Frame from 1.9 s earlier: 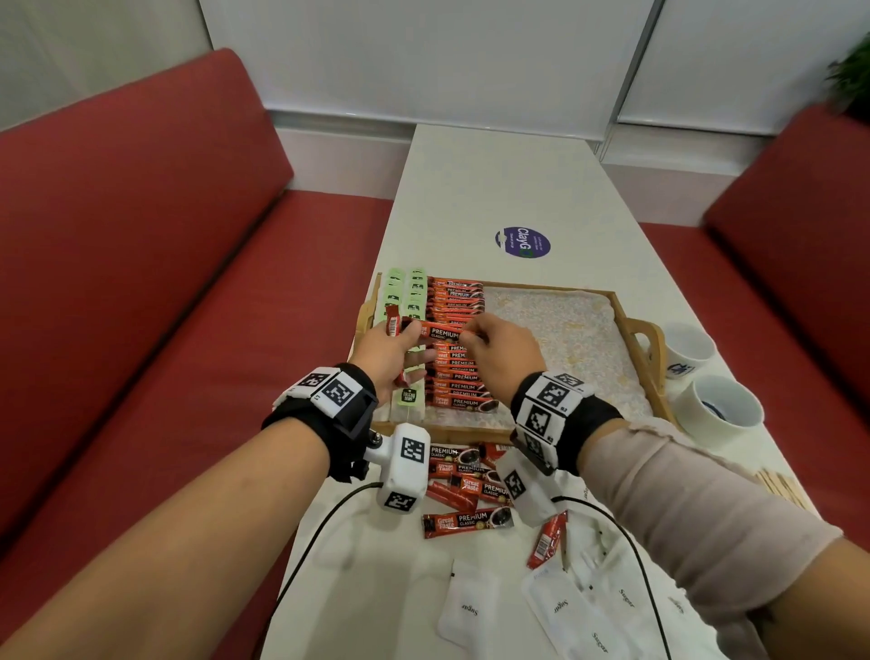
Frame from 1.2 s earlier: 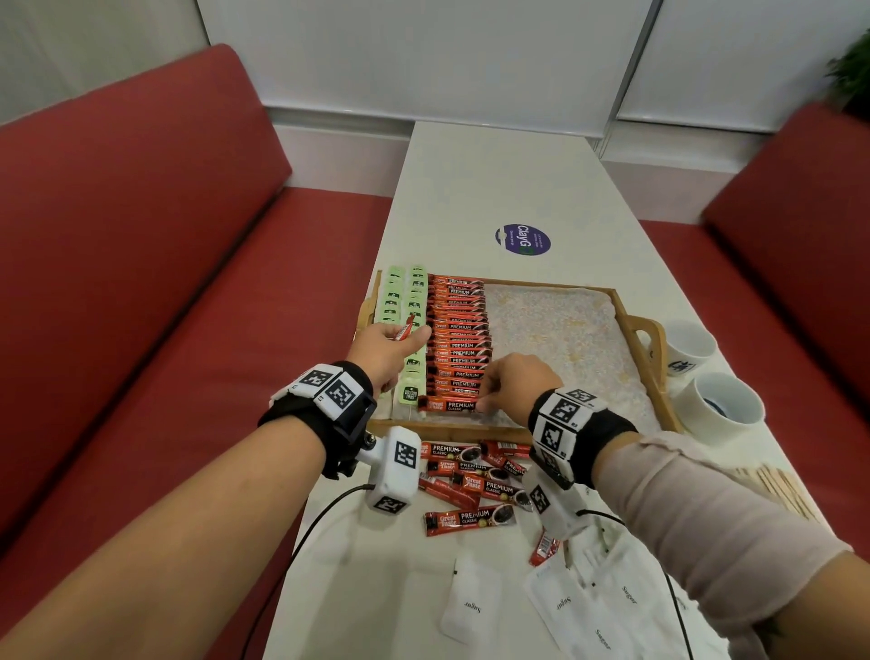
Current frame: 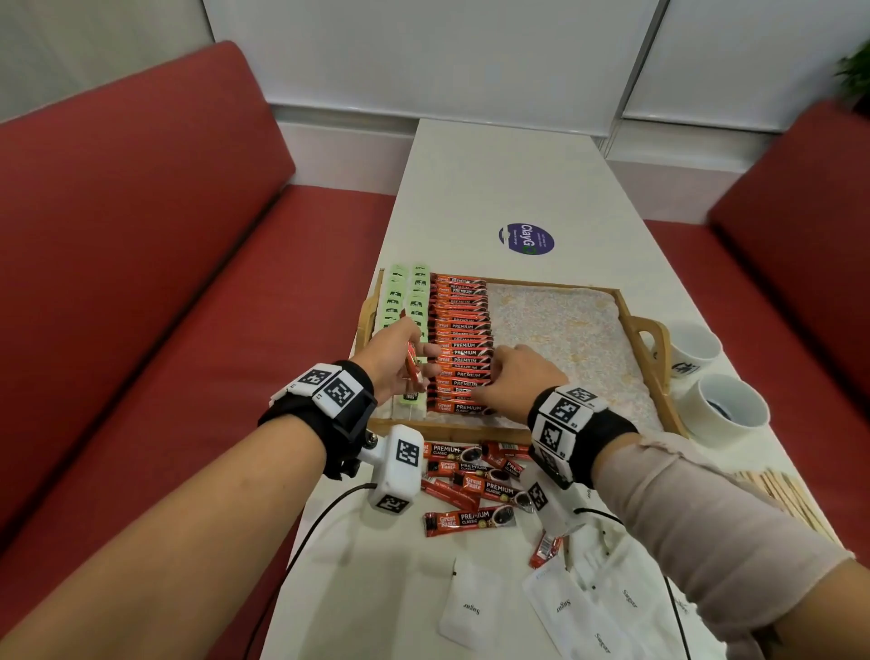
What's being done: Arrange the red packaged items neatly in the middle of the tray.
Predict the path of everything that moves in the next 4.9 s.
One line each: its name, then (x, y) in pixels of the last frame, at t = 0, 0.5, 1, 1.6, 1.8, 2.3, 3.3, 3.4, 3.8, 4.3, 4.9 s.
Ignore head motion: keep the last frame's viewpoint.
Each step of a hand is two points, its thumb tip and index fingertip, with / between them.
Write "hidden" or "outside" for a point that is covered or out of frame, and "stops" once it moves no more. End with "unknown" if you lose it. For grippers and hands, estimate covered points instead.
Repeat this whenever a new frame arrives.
red coffee sachet: (412, 359) (449, 348) (474, 351) (467, 405) (467, 412) (466, 416) (471, 424) (471, 424) hidden hidden hidden
red coffee sachet: (469, 520) (469, 520) (469, 520) (469, 520) (469, 520) (469, 520) (480, 523) (483, 515) (475, 429) (470, 415) (473, 418)
left hand: (418, 340)/(432, 345) (450, 323)/(449, 329) (453, 345)/(450, 343) (448, 403)/(445, 397) (446, 406)/(444, 402) (449, 410)/(444, 398) (460, 531)/(450, 504) (459, 528)/(450, 505) (455, 435)/(453, 427) (441, 412)/(454, 414) (452, 412)/(463, 403)
right hand: (466, 386)/(487, 376) (446, 350)/(456, 368) (471, 352)/(476, 352) (486, 412)/(490, 403) (485, 418)/(492, 408) (484, 420)/(494, 403) (486, 486)/(497, 477) (478, 493)/(493, 481) (496, 436)/(489, 428) (497, 419)/(486, 415) (521, 409)/(509, 410)

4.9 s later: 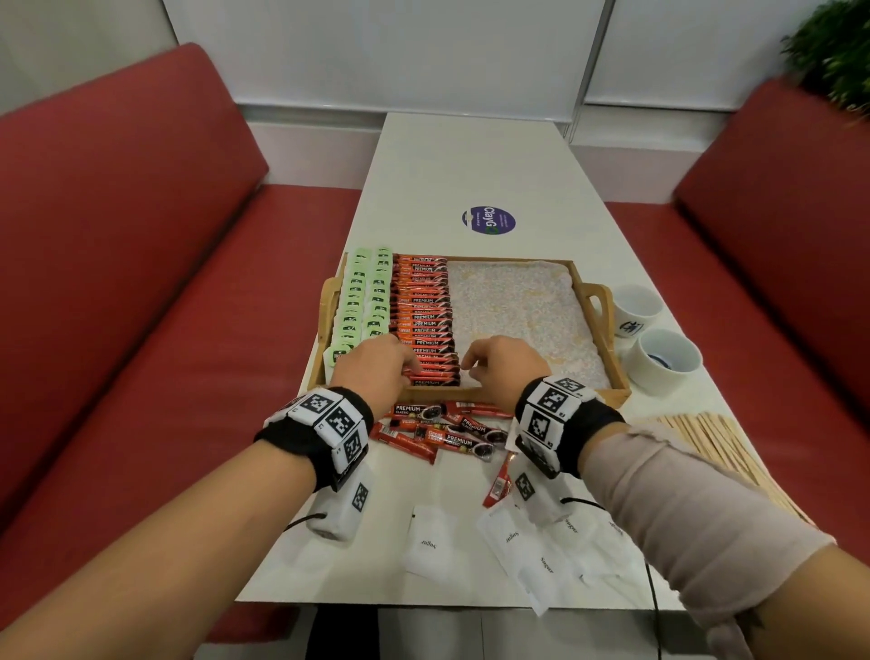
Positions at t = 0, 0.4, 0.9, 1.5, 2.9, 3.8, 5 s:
red coffee sachet: (499, 482) (502, 482) (464, 465) (415, 373) hidden hidden hidden
red coffee sachet: (405, 444) (405, 444) (405, 444) (405, 444) (409, 448) (383, 458) (383, 458)
bunch of red coffee sachets: (446, 427) (446, 427) (446, 427) (446, 427) (419, 419) (428, 399) (359, 354)
left hand: (409, 374)/(419, 366) (443, 417)/(450, 406) (421, 437)/(430, 422) (422, 364)/(436, 382) (408, 453)/(405, 386) (409, 416)/(393, 393) (344, 347)/(360, 355)
right hand: (473, 367)/(462, 369) (512, 469)/(495, 455) (478, 458)/(465, 450) (419, 396)/(425, 388) (450, 413)/(448, 405) (482, 398)/(477, 390) (361, 354)/(370, 343)

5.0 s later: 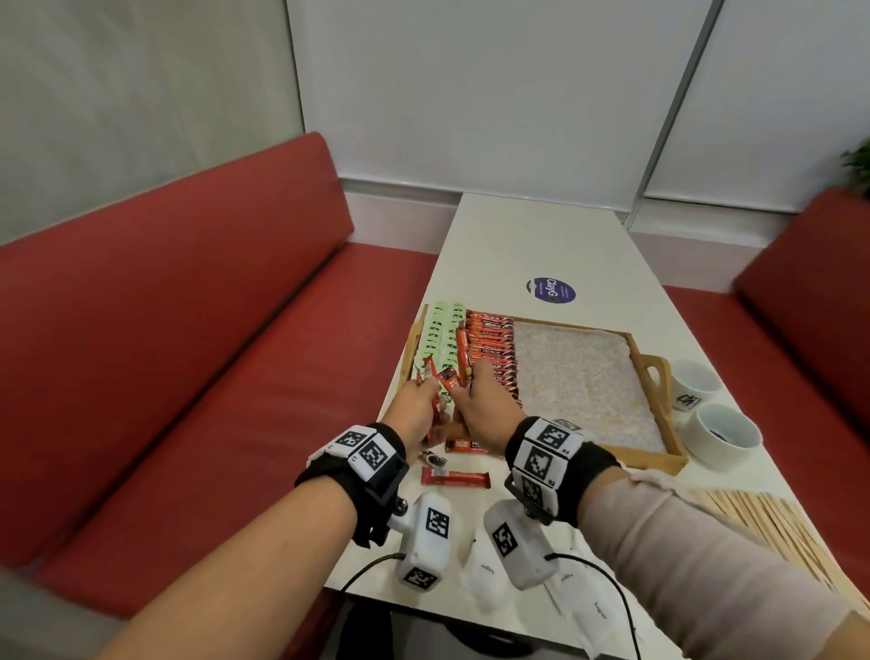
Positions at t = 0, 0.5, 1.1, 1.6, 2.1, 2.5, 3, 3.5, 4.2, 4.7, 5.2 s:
red coffee sachet: (455, 478) (455, 478) (455, 478) (455, 478) (455, 478) (455, 478) (450, 491) (437, 434) hidden hidden hidden
red coffee sachet: (466, 446) (466, 446) (466, 446) (466, 446) (466, 446) (466, 446) (466, 446) (464, 449) (461, 453) (497, 411) (504, 373)
bunch of red coffee sachets: (444, 385) (421, 383) (385, 400) (362, 411) (366, 407) (382, 408) (379, 414) (405, 414) (397, 403) (448, 378) (465, 343)
left hand: (434, 377)/(446, 386) (423, 368)/(434, 381) (420, 394)/(416, 392) (390, 435)/(374, 424) (397, 413)/(392, 420) (422, 417)/(407, 419) (409, 428)/(406, 419) (439, 423)/(431, 415) (420, 412)/(421, 407) (477, 380)/(469, 373) (491, 354)/(483, 343)
right hand: (450, 383)/(456, 376) (426, 393)/(436, 394) (381, 446)/(392, 444) (432, 455)/(437, 444) (437, 453)/(439, 451) (409, 454)/(421, 457) (462, 486)/(456, 475) (424, 446)/(442, 428) (483, 450)/(480, 455) (507, 434)/(512, 422) (515, 386)/(514, 380)

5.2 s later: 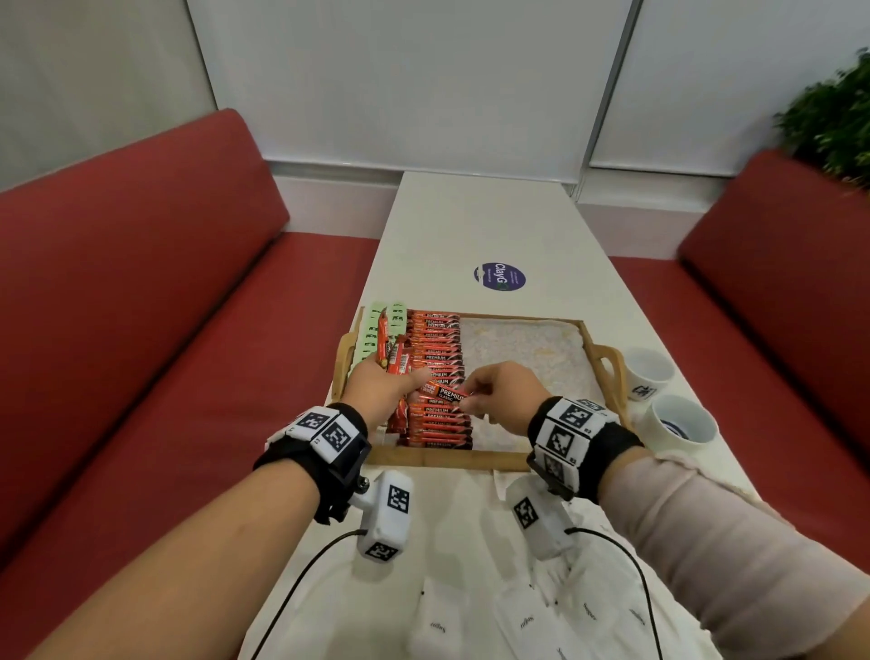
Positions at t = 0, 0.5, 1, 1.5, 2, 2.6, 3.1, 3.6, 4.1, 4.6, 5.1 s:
red coffee sachet: (443, 393) (446, 318) (433, 314) (430, 313) hidden hidden hidden (430, 313) stops
bunch of red coffee sachets: (394, 363) (374, 318) (381, 308) (379, 309) (376, 308) (372, 307) stops
red coffee sachet: hidden hidden hidden hidden (394, 320) (414, 311) (404, 310) (428, 316) (430, 325) hidden hidden
left hand: (428, 370)/(419, 357) (400, 313)/(391, 308) (403, 301)/(397, 299) (401, 298)/(395, 299) (397, 300)/(397, 303) (396, 299)/(397, 301) (394, 307)/(391, 303) (391, 304)/(387, 300) (394, 306)/(390, 302) (400, 297)/(396, 299) (398, 298)/(395, 298)
right hand: (458, 404)/(457, 396) (467, 322)/(467, 320) (451, 315)/(451, 314) (444, 318)/(446, 309) (391, 331)/(406, 337) (416, 322)/(426, 315) (406, 320)/(417, 314) (446, 317)/(445, 314) (446, 321)/(448, 318) (401, 308)/(409, 320) (423, 315)/(430, 319)

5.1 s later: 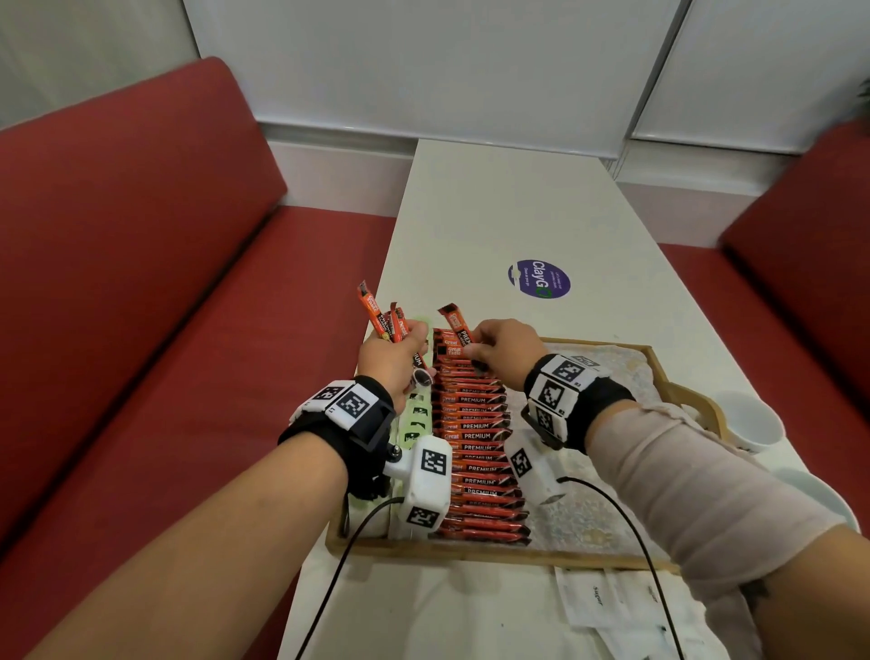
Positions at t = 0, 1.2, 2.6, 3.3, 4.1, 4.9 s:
bunch of red coffee sachets: (391, 331) (394, 332) (385, 334) (396, 332) (427, 355) (388, 353)
red coffee sachet: (461, 333) (459, 358) hidden hidden hidden hidden
red coffee sachet: hidden hidden hidden hidden (453, 362) (472, 367)
left hand: (427, 325)/(423, 327) (426, 330)/(419, 333) (420, 323)/(415, 328) (438, 326)/(424, 340) (453, 345)/(469, 356) (414, 346)/(421, 351)
right hand: (459, 348)/(467, 352) (480, 354)/(479, 349) (496, 372)/(492, 370) (496, 367)/(492, 369) (462, 367)/(470, 363) (501, 384)/(498, 374)

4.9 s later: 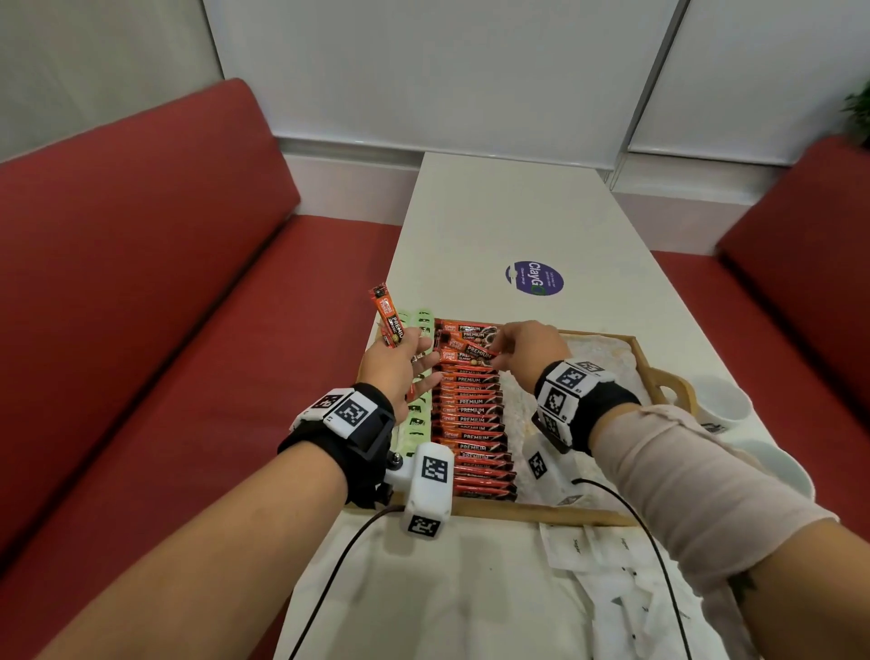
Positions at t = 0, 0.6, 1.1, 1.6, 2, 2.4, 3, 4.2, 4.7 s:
bunch of red coffee sachets: (393, 331) (395, 332) (396, 332) (406, 344) hidden hidden hidden hidden hidden
red coffee sachet: (468, 348) (463, 362) (460, 366) hidden hidden hidden hidden hidden hidden
red coffee sachet: hidden hidden hidden (413, 319) (459, 351) (466, 381) stops
red coffee sachet: hidden hidden hidden hidden (392, 356) (393, 357) (407, 379) (501, 330) (488, 335)
left hand: (415, 325)/(421, 329) (412, 328)/(422, 334) (414, 333)/(419, 334) (436, 336)/(438, 335) (413, 329)/(418, 331) (414, 329)/(416, 335) (400, 333)/(416, 338) (432, 316)/(440, 357) (455, 321)/(438, 315)
right hand: (493, 363)/(491, 355) (489, 366)/(485, 361) (471, 348)/(477, 338) (437, 349)/(436, 343) (485, 361)/(483, 358) (496, 378)/(493, 378) (473, 362)/(481, 365) (494, 348)/(492, 359) (486, 354)/(490, 359)

